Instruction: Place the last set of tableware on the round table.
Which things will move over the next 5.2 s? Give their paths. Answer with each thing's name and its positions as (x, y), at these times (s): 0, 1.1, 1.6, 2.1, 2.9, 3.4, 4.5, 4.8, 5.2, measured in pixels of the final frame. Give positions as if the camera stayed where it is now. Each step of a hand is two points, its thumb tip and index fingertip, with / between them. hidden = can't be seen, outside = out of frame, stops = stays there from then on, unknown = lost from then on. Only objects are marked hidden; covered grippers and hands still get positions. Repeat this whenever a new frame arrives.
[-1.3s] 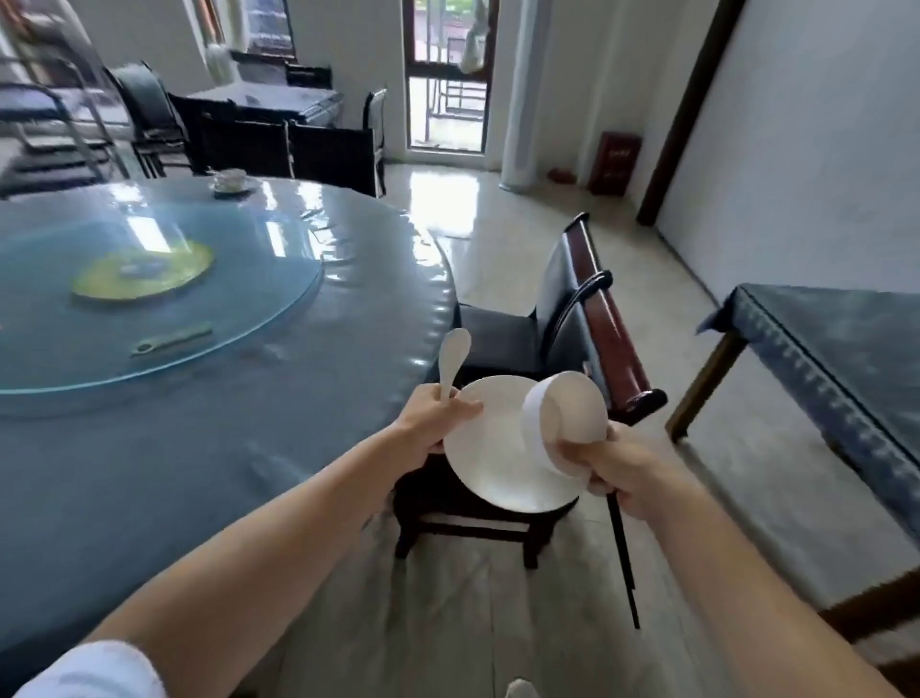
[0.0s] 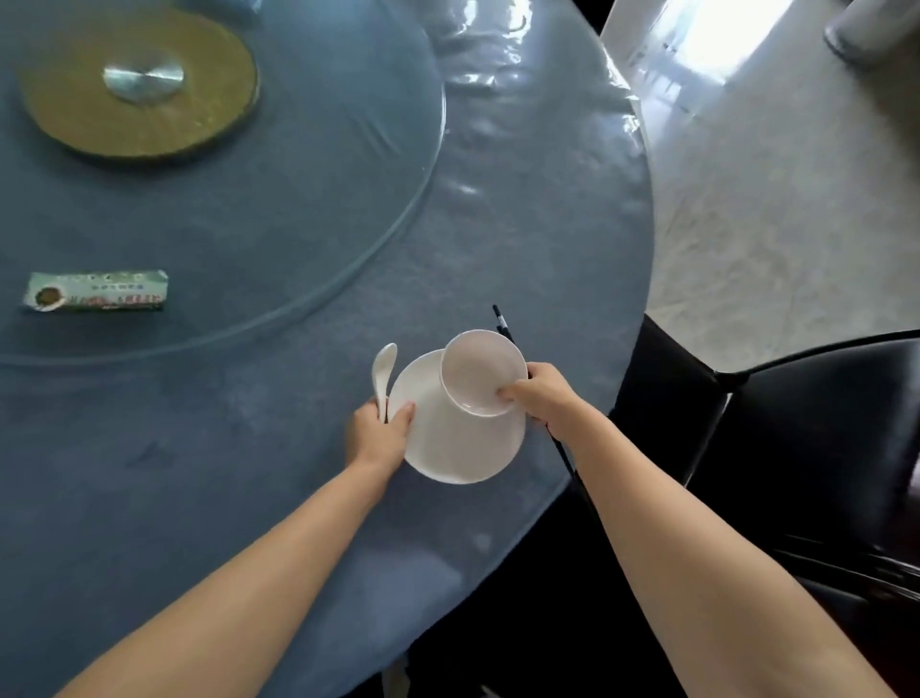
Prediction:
small white bowl: (483, 373) (450, 399) stops
white soup spoon: (382, 380) (367, 416) (377, 410) (428, 342) (432, 355) (456, 372) (505, 424) (508, 416) (427, 380)
pair of black chopsticks: (535, 396) (507, 406) (510, 414) (545, 423) (532, 471) (587, 445) (552, 360) (548, 344) (497, 385)
left hand: (409, 402)/(406, 410) (378, 420)/(389, 448) (390, 421)/(391, 449) (469, 345)/(468, 360) (481, 364)/(473, 378) (487, 418)/(474, 421) (533, 445)/(541, 465) (530, 436)/(525, 456) (453, 391)/(459, 409)
right hand: (507, 397)/(503, 393) (489, 390)/(481, 387) (469, 379)/(485, 390) (514, 396)/(502, 420) (506, 439)/(483, 465) (555, 445)/(567, 479) (530, 394)/(523, 403) (529, 377)/(526, 388) (502, 413)/(504, 421)

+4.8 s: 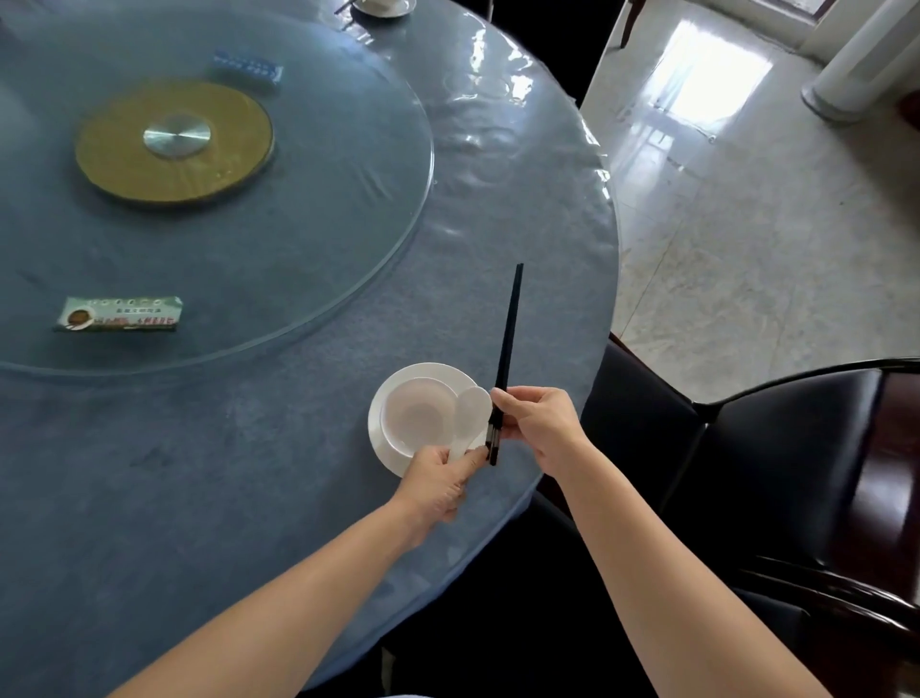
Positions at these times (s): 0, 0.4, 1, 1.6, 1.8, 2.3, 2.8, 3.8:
white soup spoon: (467, 426) (399, 394) (383, 386) (382, 395) (389, 401) (470, 407) (442, 418) (436, 412)
pair of black chopsticks: (506, 364) (465, 402) (457, 407) stops
left hand: (485, 444)/(482, 463) (420, 404)/(427, 421) (405, 400)/(413, 415) (400, 407)/(410, 428) (401, 410)/(416, 432) (482, 460)/(489, 471) (389, 418)/(364, 429) (383, 464)/(384, 461)
right hand: (488, 393)/(486, 402) (468, 428)/(470, 435) (466, 437)/(481, 435) (469, 435)/(484, 441) (482, 419)/(491, 435) (467, 399)/(472, 422) (455, 405)/(455, 408) (461, 394)/(462, 383)

